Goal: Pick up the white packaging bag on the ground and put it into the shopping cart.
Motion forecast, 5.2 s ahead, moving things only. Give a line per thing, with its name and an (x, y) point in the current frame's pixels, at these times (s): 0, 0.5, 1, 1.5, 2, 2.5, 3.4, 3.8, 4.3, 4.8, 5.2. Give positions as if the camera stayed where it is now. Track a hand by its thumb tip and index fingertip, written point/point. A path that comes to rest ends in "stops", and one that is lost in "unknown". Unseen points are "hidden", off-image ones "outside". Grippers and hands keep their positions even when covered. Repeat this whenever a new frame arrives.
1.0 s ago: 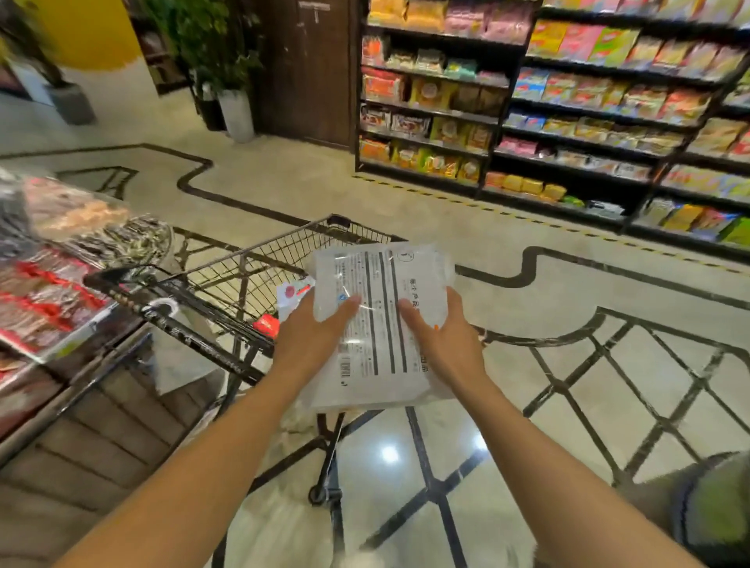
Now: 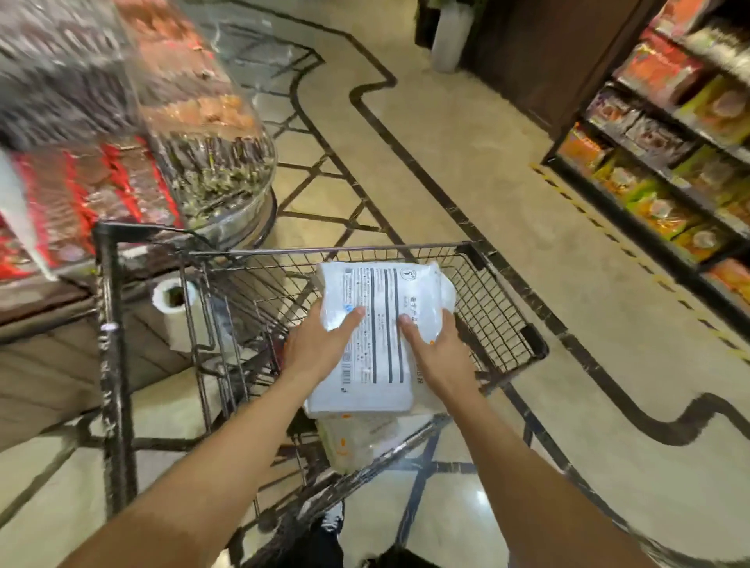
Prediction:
white packaging bag with black stripes: (375, 337) (331, 352) hidden hidden hidden hidden hidden hidden hidden hidden hidden
left hand: (362, 303)/(346, 301) (308, 331)/(287, 351) (300, 310)/(255, 294) outside unknown
right hand: (405, 315)/(433, 307) (340, 317)/(368, 316) (322, 307)/(334, 272) outside unknown

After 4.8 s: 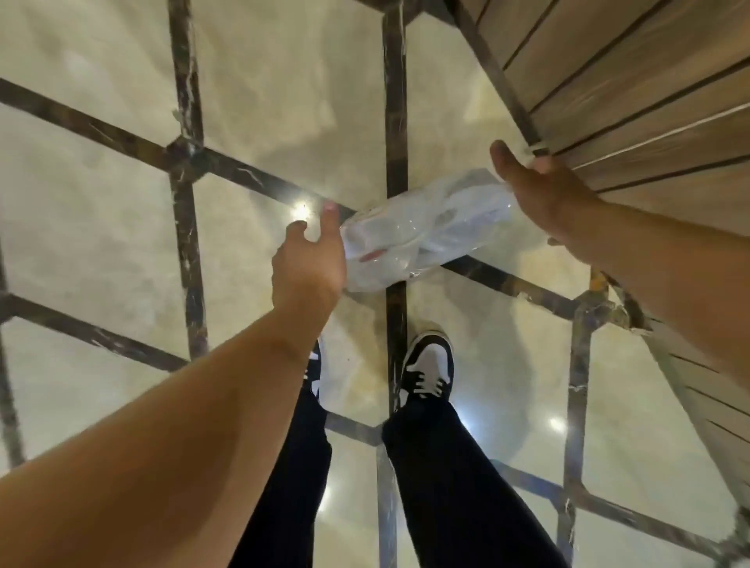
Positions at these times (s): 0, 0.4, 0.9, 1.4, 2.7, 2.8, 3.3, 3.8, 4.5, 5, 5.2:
white packaging bag with cut-out handle: (422, 230) (420, 231) (433, 175) hidden hidden hidden hidden hidden hidden hidden hidden
left hand: (329, 200)/(314, 226) (368, 206)/(386, 238) (336, 79)/(331, 106) unknown
right hand: (490, 139)/(521, 167) (446, 166)/(455, 212) (533, 94)/(497, 118) unknown

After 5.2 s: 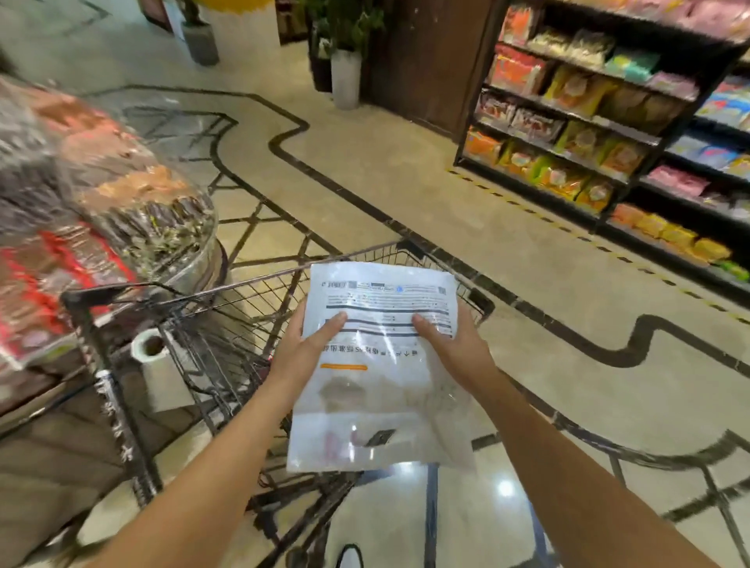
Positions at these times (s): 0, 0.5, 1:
white packaging bag with cut-out handle: (381, 363) (318, 329) (316, 346)
left hand: (348, 315)/(333, 294) (278, 298)/(258, 295) (275, 331)/(260, 330)
right hand: (414, 318)/(435, 300) (327, 279)/(352, 264) (314, 306)/(329, 292)

